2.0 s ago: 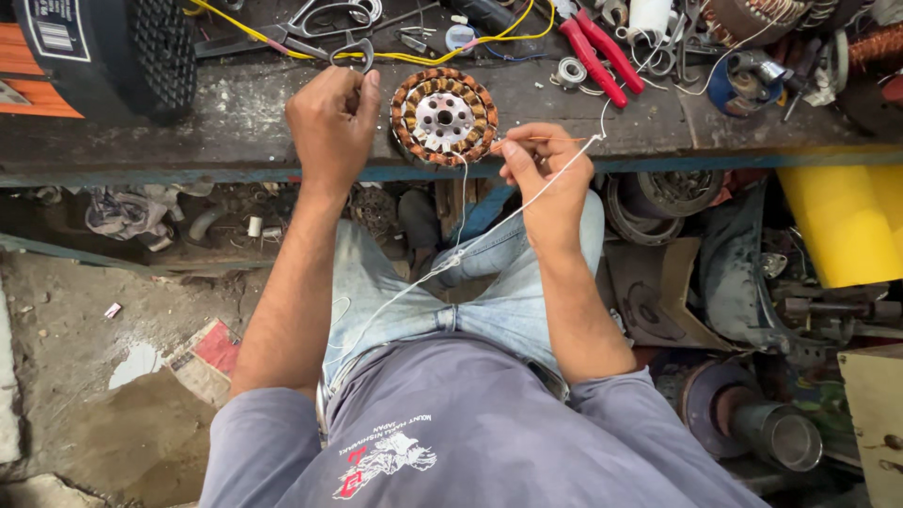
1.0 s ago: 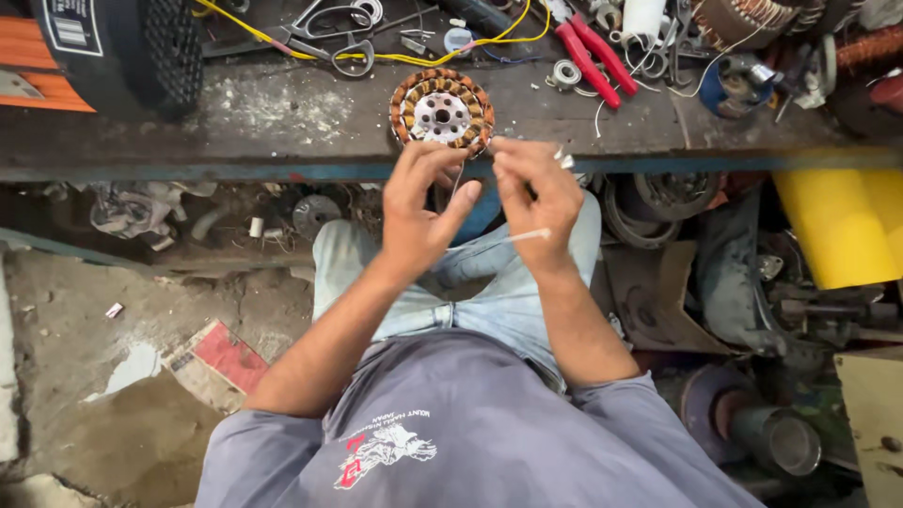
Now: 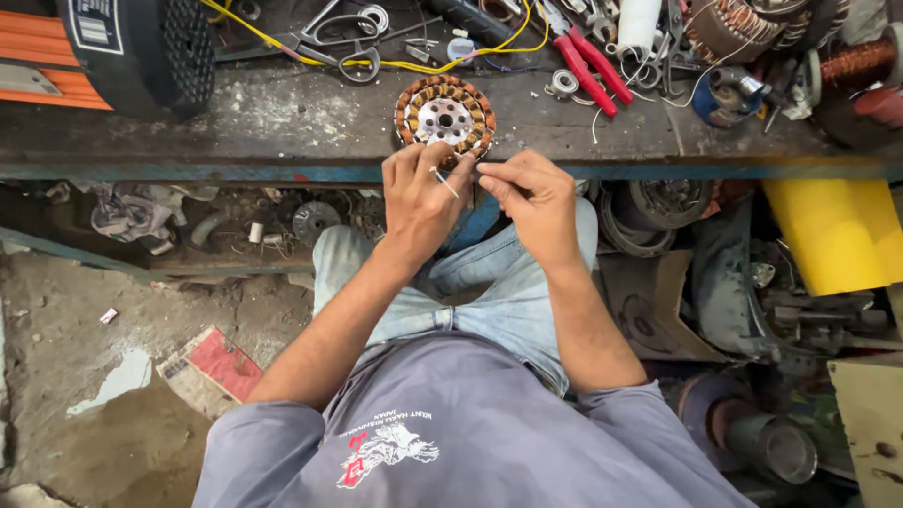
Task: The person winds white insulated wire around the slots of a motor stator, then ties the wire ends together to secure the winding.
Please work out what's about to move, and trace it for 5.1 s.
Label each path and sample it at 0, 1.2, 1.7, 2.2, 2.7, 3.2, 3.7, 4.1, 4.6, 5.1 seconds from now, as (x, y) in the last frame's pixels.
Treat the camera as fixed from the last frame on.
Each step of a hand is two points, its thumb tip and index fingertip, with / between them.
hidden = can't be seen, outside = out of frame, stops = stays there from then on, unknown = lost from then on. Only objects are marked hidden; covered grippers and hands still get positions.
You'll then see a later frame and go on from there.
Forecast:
white insulated wire: (446, 183) (450, 147) (451, 143) (444, 145) stops
left hand: (463, 181)/(470, 150) (440, 157)/(430, 151) stops
right hand: (486, 179)/(485, 163) (486, 68)/(487, 76) (480, 74)/(490, 91) (480, 74)/(490, 89) (491, 74)/(494, 89) (479, 70)/(486, 88) (449, 78)/(463, 91) (451, 79)/(458, 87) (453, 66)/(469, 75) (447, 73)/(460, 81)

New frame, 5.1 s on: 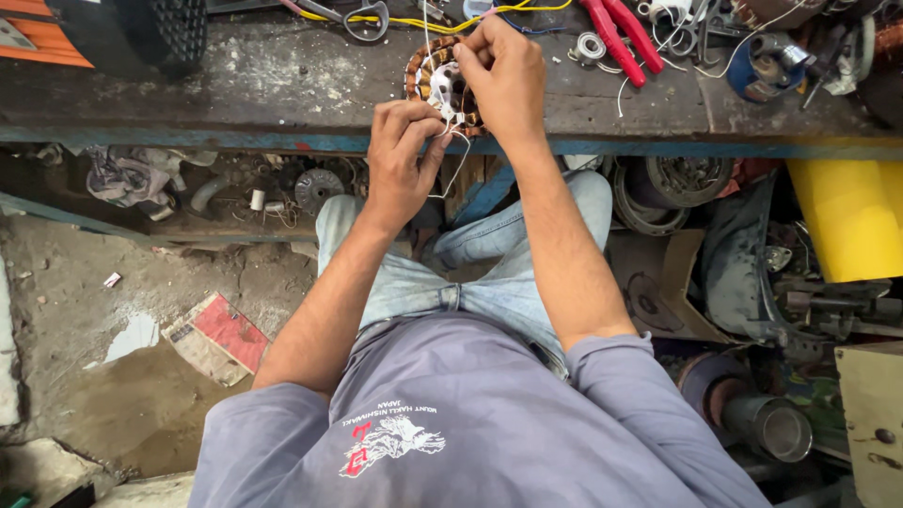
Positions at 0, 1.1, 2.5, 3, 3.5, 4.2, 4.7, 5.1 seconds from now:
white insulated wire: (446, 127) (451, 133) (454, 134) (442, 126) (423, 191) (490, 135) (562, 163) (580, 175)
round copper-wound motor stator: (451, 87) (455, 88) (459, 88) (458, 85) (473, 82) stops
left hand: (449, 137)/(438, 129) (451, 138)/(441, 131) (452, 137)/(442, 129) (469, 145)/(474, 132) (520, 207)/(515, 201) (505, 291)/(507, 292) (453, 149)/(439, 133) (476, 112)/(468, 100)
right hand: (458, 43)/(471, 53) (467, 53)/(475, 53) (469, 90)/(470, 77) (468, 90)/(467, 83) (509, 84)/(505, 74) (572, 200)/(564, 225) (771, 249)/(737, 260) (819, 298)/(786, 294)

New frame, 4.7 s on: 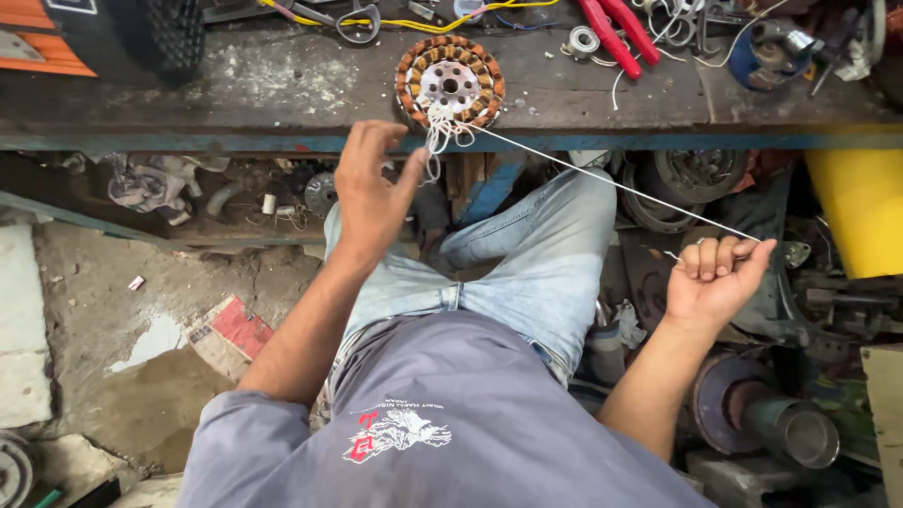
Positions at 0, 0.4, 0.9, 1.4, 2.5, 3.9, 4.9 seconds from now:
white insulated wire: (550, 158) (563, 171) (535, 181) (470, 121) (431, 168) (474, 143) (484, 143)
left hand: (420, 152)/(404, 137) (442, 113)/(432, 100) (396, 73)/(402, 87) (190, 96)/(153, 76) (411, 178)/(409, 179) (334, 145)/(318, 126) (412, 182)/(397, 165)
right hand: (773, 243)/(736, 255) (829, 293)/(793, 289) (770, 265)/(742, 269) (755, 255)/(728, 260) (479, 178)/(480, 159) (601, 201)/(593, 238) (595, 200)/(588, 224)

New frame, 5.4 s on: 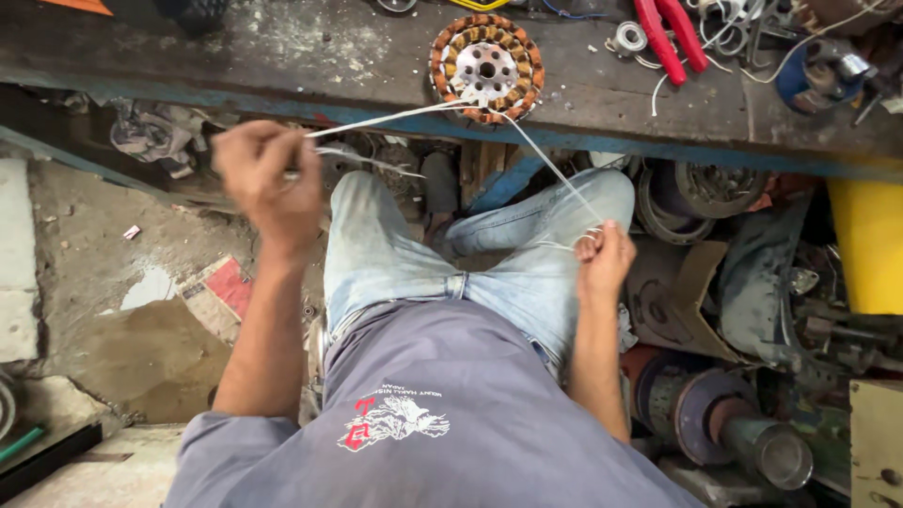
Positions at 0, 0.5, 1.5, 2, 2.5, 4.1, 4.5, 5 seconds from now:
white insulated wire: (501, 117) (496, 109) (465, 179) (454, 135) (471, 113) (433, 76) (423, 94) (423, 92)
left hand: (313, 143)/(308, 138) (271, 121)/(267, 137) (458, 91)/(456, 82) (349, 105)/(356, 105) outside outside outside outside
right hand: (610, 220)/(601, 243) (734, 244)/(704, 271) (454, 284)/(464, 276) (460, 294)/(469, 269) (535, 234)/(533, 230) outside (451, 3)/outside outside

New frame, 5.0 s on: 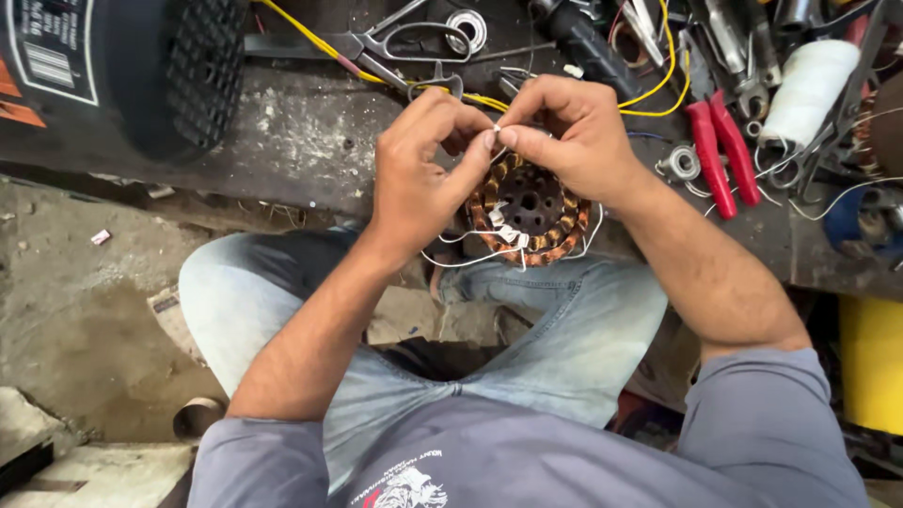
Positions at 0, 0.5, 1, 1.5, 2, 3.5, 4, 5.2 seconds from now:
white insulated wire: (463, 237) (465, 239) (465, 239) (481, 238) (485, 238) (472, 241) stops
left hand: (491, 134)/(484, 127) (490, 136)/(485, 127) (490, 137)/(484, 130) (494, 144)/(497, 135) (499, 156)/(506, 140) (496, 141)/(492, 136) stops
right hand: (507, 132)/(508, 126) (503, 136)/(505, 128) (504, 130)/(513, 121) (510, 139)/(516, 132) (521, 146)/(532, 139) (512, 136)/(516, 129) stops

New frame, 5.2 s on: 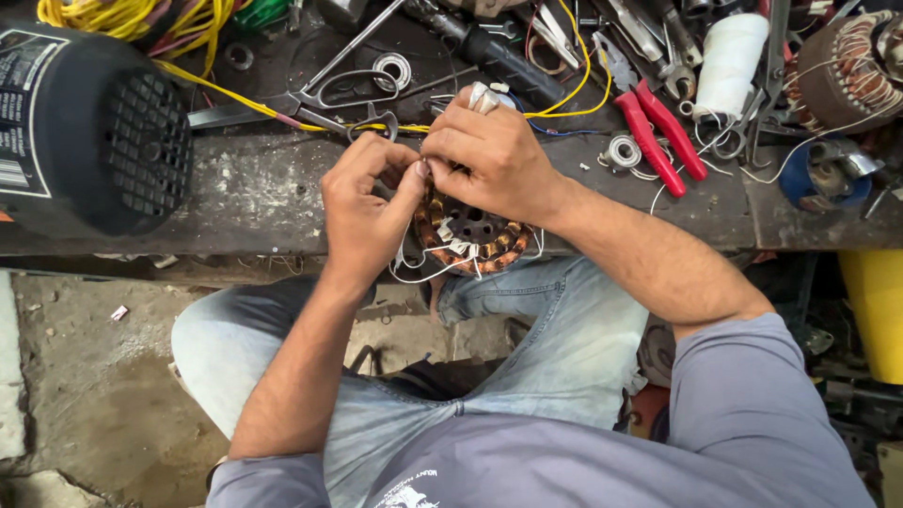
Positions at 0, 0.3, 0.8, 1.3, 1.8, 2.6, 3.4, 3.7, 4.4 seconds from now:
white insulated wire: (418, 254) (412, 254) (402, 261) (400, 260) (405, 262) (411, 262) (417, 263) (417, 262) (401, 260)
left hand: (420, 166)/(416, 166) (419, 167)/(414, 168) (419, 175)/(413, 174) (415, 171)/(408, 166) (414, 168)/(408, 165) (420, 180)/(412, 170) (420, 181)/(417, 168) (423, 181)/(416, 169) (405, 168)/(397, 167)

